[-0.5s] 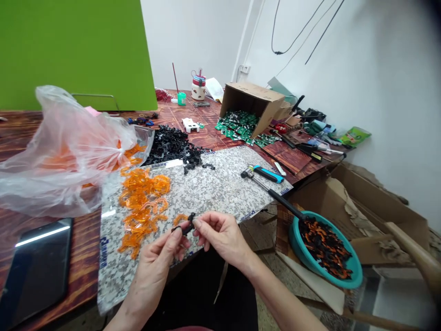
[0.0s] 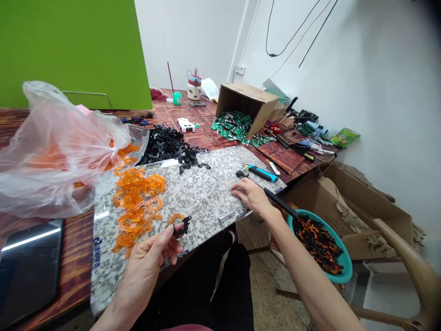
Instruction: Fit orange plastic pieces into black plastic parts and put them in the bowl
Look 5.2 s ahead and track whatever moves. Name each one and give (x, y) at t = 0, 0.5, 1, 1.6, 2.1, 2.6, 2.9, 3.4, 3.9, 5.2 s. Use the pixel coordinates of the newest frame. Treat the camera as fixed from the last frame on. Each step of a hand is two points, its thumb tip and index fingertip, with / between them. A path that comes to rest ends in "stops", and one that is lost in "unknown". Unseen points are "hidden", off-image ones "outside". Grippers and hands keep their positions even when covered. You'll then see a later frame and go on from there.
black plastic part: (182, 227) (184, 228) (186, 229) (184, 229) (185, 238) (187, 253) (189, 248) (187, 245) (189, 231) (174, 240)
left hand: (176, 230)/(184, 232) (178, 230)/(188, 227) (178, 233)/(189, 227) (179, 233)/(187, 231) (178, 243)/(178, 261) (182, 255)/(176, 283) (183, 243)/(187, 260) (183, 242)/(186, 260) (185, 243)/(194, 243) (164, 242)/(168, 259)
right hand: (233, 192)/(231, 193) (211, 213)/(208, 216) (188, 244)/(180, 246) (183, 242)/(182, 247) (188, 243)/(189, 240) (183, 264)/(193, 256) (190, 260)/(196, 237) (194, 252)/(192, 250) (188, 246)/(188, 245) (177, 217)/(177, 215)

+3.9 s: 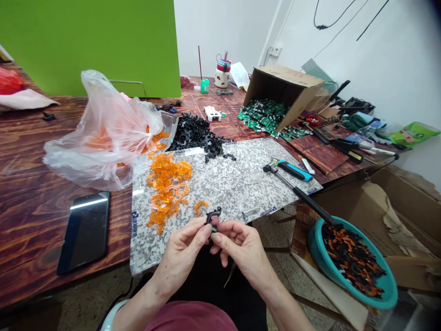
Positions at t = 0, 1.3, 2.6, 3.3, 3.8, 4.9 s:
black plastic part: (213, 218) (198, 222) (205, 218) (209, 221) (210, 224) (218, 232)
curved orange plastic piece: (201, 206) (198, 207) (212, 220) (210, 224) (211, 227) (216, 235)
left hand: (211, 229)/(219, 230) (192, 224)/(193, 240) (203, 224)/(209, 231) (208, 230)/(213, 237) (206, 234)/(212, 240) (212, 239)/(221, 240)
right hand: (214, 232)/(213, 230) (202, 203)/(202, 201) (223, 219)/(221, 218) (220, 226)/(215, 224) (215, 231)/(215, 222) (222, 237)/(218, 233)

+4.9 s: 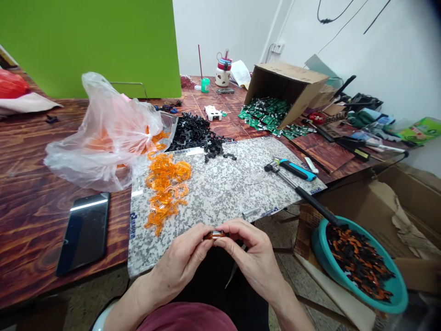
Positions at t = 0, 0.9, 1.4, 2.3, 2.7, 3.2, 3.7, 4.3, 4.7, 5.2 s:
black plastic part: (230, 156) (230, 156) (225, 158) (211, 219) (208, 217) (208, 219) (211, 218) (210, 223) (212, 234) (216, 239)
left hand: (210, 240)/(218, 241) (206, 231)/(215, 228) (200, 224)/(209, 217) (206, 222)/(213, 233) (203, 221)/(210, 237) (203, 224)/(204, 246) (208, 224)/(217, 232) (207, 226)/(209, 244) (211, 238)/(205, 260) (210, 235)/(212, 250)
right hand: (219, 239)/(214, 234) (303, 178)/(300, 174) (229, 163)/(229, 167) (255, 181)/(252, 182) (251, 185)/(250, 189) (213, 229)/(209, 236) (214, 233)/(211, 241) (218, 230)/(218, 229) (220, 240)/(219, 239) (220, 247)/(228, 233)

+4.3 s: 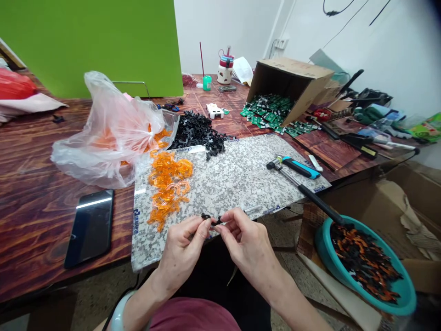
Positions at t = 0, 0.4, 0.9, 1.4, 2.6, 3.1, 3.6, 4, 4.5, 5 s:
black plastic part: (212, 220) (214, 230) (218, 236) (214, 233) (210, 225) (200, 217) (180, 217) (181, 217) (192, 217) (204, 215)
curved orange plastic piece: hidden hidden hidden hidden hidden hidden (194, 184) (217, 200) (217, 200) (207, 218)
left hand: (209, 222)/(211, 240) (212, 235)/(207, 256) (211, 231)/(214, 247) (210, 230)/(213, 244) (210, 231)/(212, 249) (200, 222)/(208, 230) (182, 214)/(196, 222) (186, 212)/(197, 221) (193, 213)/(204, 222) (199, 216)/(211, 226)
right hand: (220, 227)/(220, 226) (221, 237)/(221, 236) (221, 243)/(230, 230) (220, 240)/(219, 229) (215, 222)/(215, 235) (205, 189)/(202, 193) (198, 185)/(202, 191) (220, 195)/(222, 195) (225, 198)/(225, 200) (222, 222)/(218, 223)

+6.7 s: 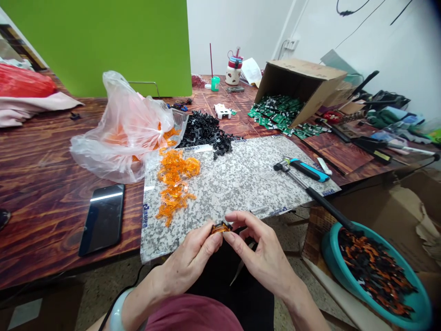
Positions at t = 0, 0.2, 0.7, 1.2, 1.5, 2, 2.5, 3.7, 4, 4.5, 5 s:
black plastic part: (221, 225) (220, 233) (222, 242) (223, 249) (224, 250) (264, 234) hidden hidden hidden hidden hidden
curved orange plastic piece: (220, 229) (220, 237) (220, 246) (220, 253) (222, 254) (260, 236) hidden hidden hidden hidden hidden
black plastic part: hidden hidden hidden hidden hidden hidden hidden (217, 205) (222, 223) (222, 218) (222, 208)
left hand: (221, 234)/(222, 249) (222, 242)/(228, 251) (222, 252)/(228, 263) (222, 261)/(229, 271) (224, 261)/(227, 275) (223, 245)/(233, 224) (215, 231)/(225, 232) (199, 206)/(209, 204) (216, 226)/(222, 229) (222, 222)/(226, 228) (220, 210)/(228, 211)
right hand: (228, 235)/(224, 223) (226, 237)/(221, 235) (227, 245)/(225, 251) (229, 252)/(227, 262) (229, 255)/(227, 266) (274, 238)/(270, 237) (368, 224)/(363, 220) (226, 206)/(221, 215) (221, 220)/(218, 220) (268, 183)/(266, 180) (254, 195)/(254, 201)

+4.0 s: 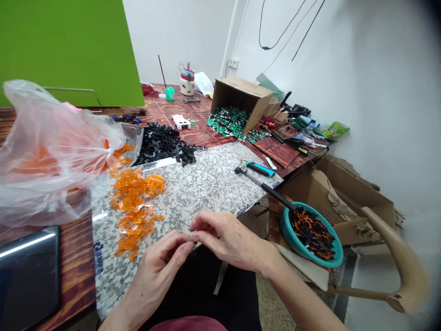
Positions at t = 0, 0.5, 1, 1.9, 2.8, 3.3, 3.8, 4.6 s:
black plastic part: (195, 241) (195, 235) (193, 225) (192, 220) (190, 233) (192, 243) (194, 242) (188, 238)
left hand: (190, 245)/(196, 246) (195, 239)/(200, 244) (191, 228)/(200, 226) (189, 227)/(196, 238) (188, 237)/(189, 257) (193, 246)/(192, 270) (190, 240)/(189, 264) (190, 237)/(195, 256)
right hand: (193, 238)/(190, 240) (232, 188)/(231, 186) (221, 204)/(222, 210) (196, 233)/(194, 241) (198, 237)/(201, 238) (196, 249)/(202, 242) (198, 251)/(202, 234) (196, 240)/(191, 237)

